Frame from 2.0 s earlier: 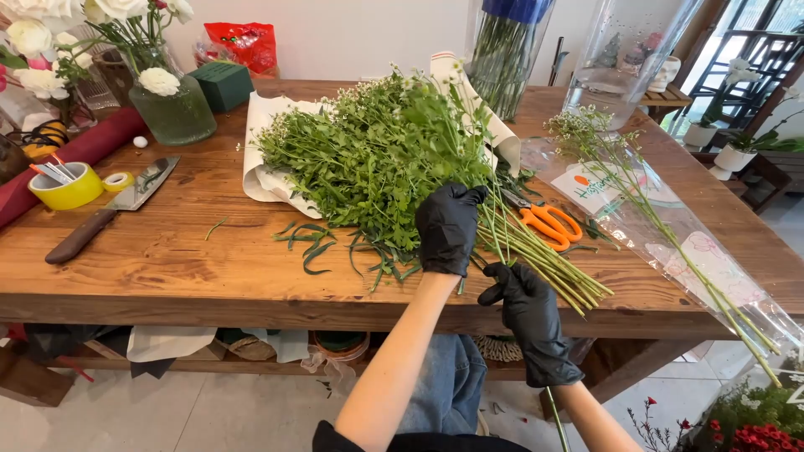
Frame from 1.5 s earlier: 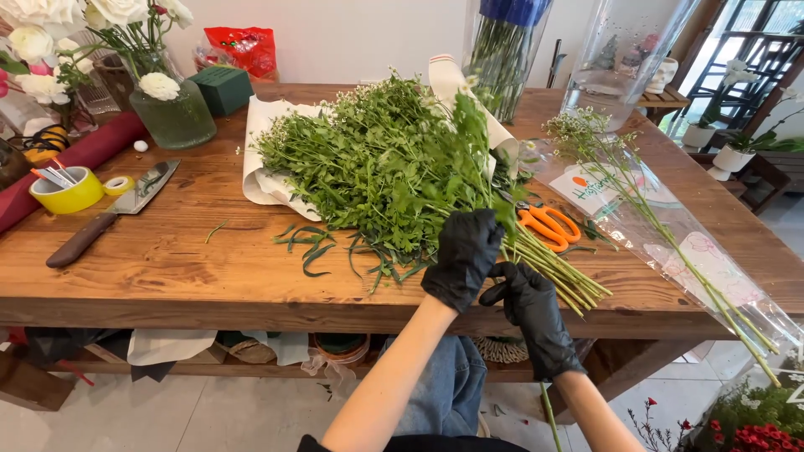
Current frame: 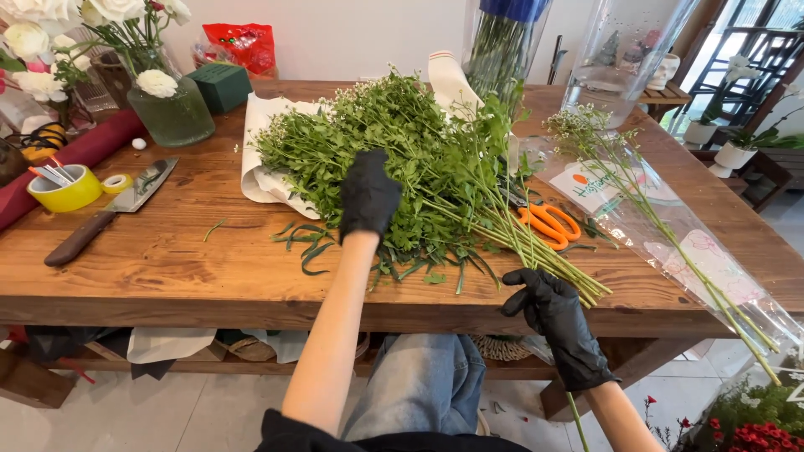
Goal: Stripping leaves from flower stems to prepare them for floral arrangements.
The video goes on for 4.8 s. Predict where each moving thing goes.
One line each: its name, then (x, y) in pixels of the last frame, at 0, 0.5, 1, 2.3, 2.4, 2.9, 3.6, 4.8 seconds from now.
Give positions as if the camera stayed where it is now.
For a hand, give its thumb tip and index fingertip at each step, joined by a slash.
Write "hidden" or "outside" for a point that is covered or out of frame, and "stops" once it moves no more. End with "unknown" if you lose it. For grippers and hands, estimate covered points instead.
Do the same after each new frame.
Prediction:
branching green stem with small white flowers: (513, 230) (507, 229) (503, 229) (506, 234) (499, 235) (489, 236) (486, 237) (505, 230)
left hand: (401, 184)/(387, 158) (458, 205)/(454, 188) (457, 185)/(455, 181) (454, 182)/(447, 171) (457, 176)/(456, 164) (444, 168)/(446, 185) (452, 183)/(443, 168) (462, 182)/(456, 181)
right hand: (527, 272)/(507, 277) (521, 269)/(501, 281) (521, 272)/(499, 283) (534, 288)/(509, 299) (528, 287)/(505, 301) (516, 287)/(493, 296) (511, 287)/(489, 300) (542, 284)/(522, 299)

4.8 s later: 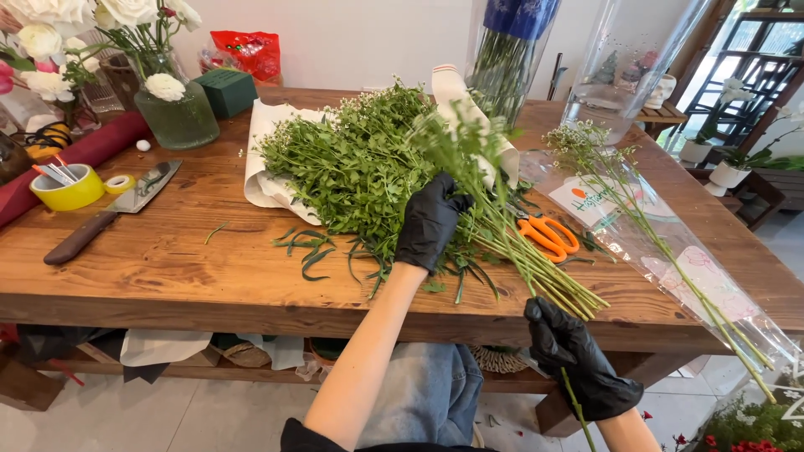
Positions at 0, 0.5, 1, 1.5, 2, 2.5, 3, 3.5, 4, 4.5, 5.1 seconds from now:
branching green stem with small white flowers: (507, 241) (515, 245) (497, 246) (499, 249) (514, 261) (517, 244) (502, 243) (500, 243) (502, 242) (513, 241) (535, 240)
left hand: (466, 193)/(460, 191) (393, 177)/(381, 148) (460, 176)/(462, 174) (464, 189)/(454, 168) (353, 126)/(366, 110) (475, 178)/(463, 157) (461, 169)/(459, 167) (389, 168)/(388, 168) (465, 178)/(468, 196) (404, 155)/(413, 173) (426, 154)/(442, 139)
right hand: (544, 296)/(524, 310) (539, 299)/(517, 308) (521, 303)/(500, 303) (520, 304)/(499, 305) (534, 319)/(521, 319) (530, 314)/(522, 299) (516, 304)/(507, 294) (513, 298)/(507, 292) (513, 303)/(506, 291) (523, 310)/(521, 292) (547, 309)/(535, 298)

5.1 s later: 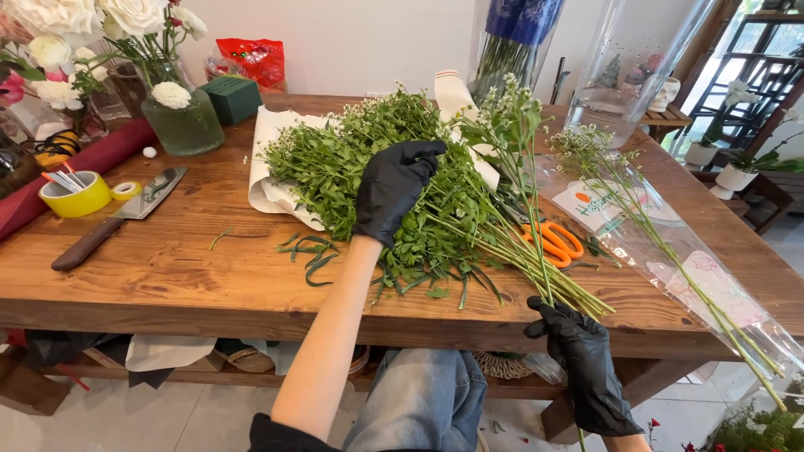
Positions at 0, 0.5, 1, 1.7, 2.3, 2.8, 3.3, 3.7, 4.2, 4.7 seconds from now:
branching green stem with small white flowers: (535, 245) (521, 245) (516, 248) (516, 256) (509, 259) (519, 249) (510, 248) (508, 245) (506, 244) (529, 255)
left hand: (425, 159)/(441, 144) (456, 160)/(434, 179) (394, 148)/(402, 153) (444, 189)/(459, 181) (434, 162)/(430, 167) (362, 172)/(370, 185) (461, 142)/(440, 159) (452, 161)/(447, 172) (432, 155)/(432, 156) (407, 154)/(416, 147)
right hand: (548, 314)/(536, 302) (537, 313)/(523, 299) (537, 312)/(519, 303) (547, 317)/(520, 311) (535, 318)/(511, 315) (554, 312)/(543, 307) (542, 312)/(538, 298) (533, 311)/(530, 297) (534, 313)/(526, 307) (552, 313)/(548, 304)

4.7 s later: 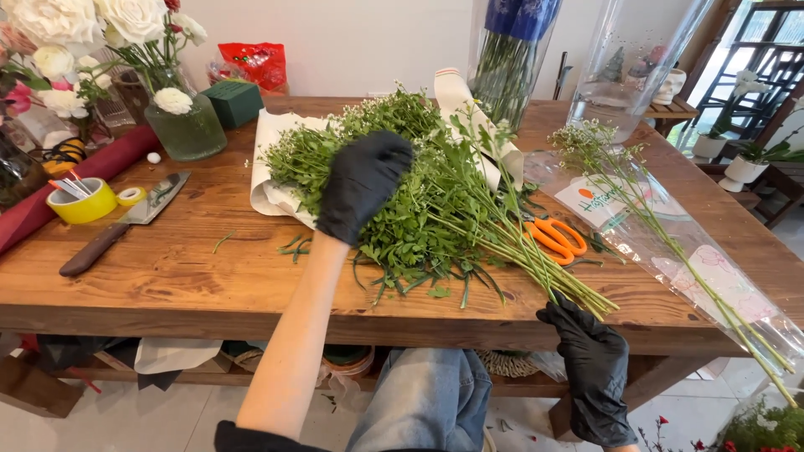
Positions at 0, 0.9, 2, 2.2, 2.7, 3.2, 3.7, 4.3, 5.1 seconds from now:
branching green stem with small white flowers: (530, 251) (522, 246) (518, 245) (517, 246) (512, 254) (502, 263) (500, 255) (513, 254) (532, 267)
left hand: (404, 153)/(413, 145) (444, 171)/(447, 169) (412, 171)/(397, 155) (427, 190)/(441, 192) (433, 205)/(422, 211) (411, 212)/(404, 220) (410, 170)/(409, 187) (440, 157)/(436, 141) (361, 93)/(366, 90)
right hand: (554, 309)/(550, 300) (557, 315)/(558, 295) (561, 313)/(560, 292) (562, 317)/(554, 293) (557, 320)/(551, 297) (547, 325)/(543, 302) (543, 317)/(540, 294) (557, 321)/(557, 300) (569, 322)/(569, 315)

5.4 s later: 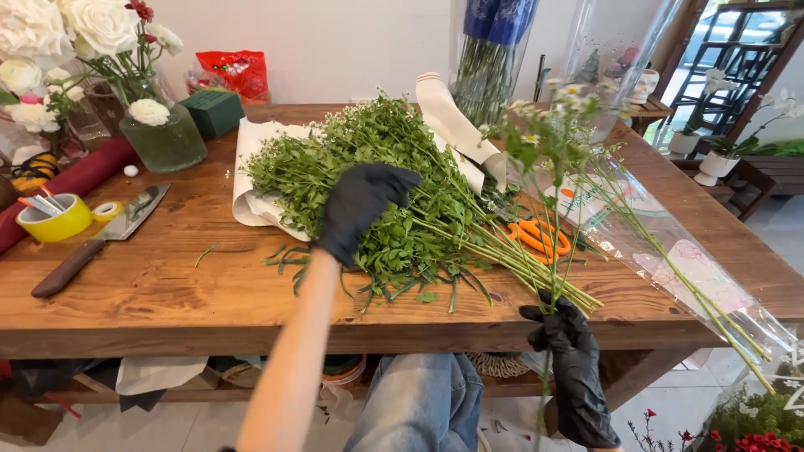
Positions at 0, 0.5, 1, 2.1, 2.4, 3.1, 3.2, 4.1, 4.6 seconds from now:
branching green stem with small white flowers: (554, 245) (517, 251) (497, 274) (541, 274) (533, 274) (519, 276) stops
left hand: (401, 177)/(414, 188) (461, 187)/(458, 169) (434, 221)/(427, 208) (409, 198)/(418, 197) (473, 196)/(486, 191) (452, 183)/(453, 179) (461, 186)/(458, 173) (422, 172)/(414, 170) (480, 214)/(488, 213)
right hand: (552, 318)/(553, 299) (529, 323)/(525, 302) (537, 335)/(529, 321) (564, 336)/(541, 338) (561, 335)/(535, 338) (550, 367)/(529, 363) (552, 375)/(533, 365) (558, 360)/(545, 347) (546, 332)/(536, 327)

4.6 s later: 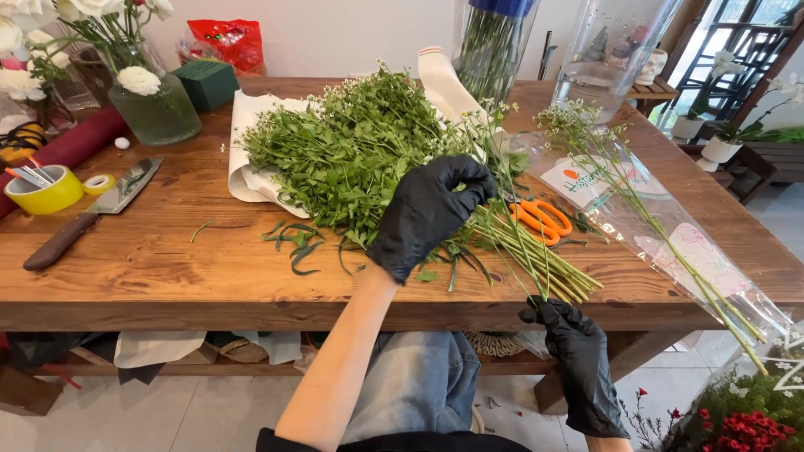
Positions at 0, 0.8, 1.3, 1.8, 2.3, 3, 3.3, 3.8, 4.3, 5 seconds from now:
branching green stem with small white flowers: (521, 249) (511, 248) (512, 248) (514, 244) (519, 243) (516, 245) (520, 244) (538, 245) (527, 246) (531, 247)
left hand: (482, 185)/(490, 184) (474, 177)/(465, 180) (486, 189)/(476, 189) (477, 168)/(478, 153) (400, 144)/(395, 128) (490, 216)/(486, 193) (501, 208)/(496, 197) (374, 161)/(385, 164) (445, 160)/(422, 188) (386, 150)/(393, 158)
right hand: (542, 306)/(532, 300) (537, 305)/(527, 298) (534, 303)/(525, 301) (534, 303)/(524, 301) (538, 302)/(531, 298) (530, 305)/(526, 300) (534, 304)/(530, 299) (551, 305)/(548, 297) (542, 305)/(538, 299) (553, 309)/(549, 304)

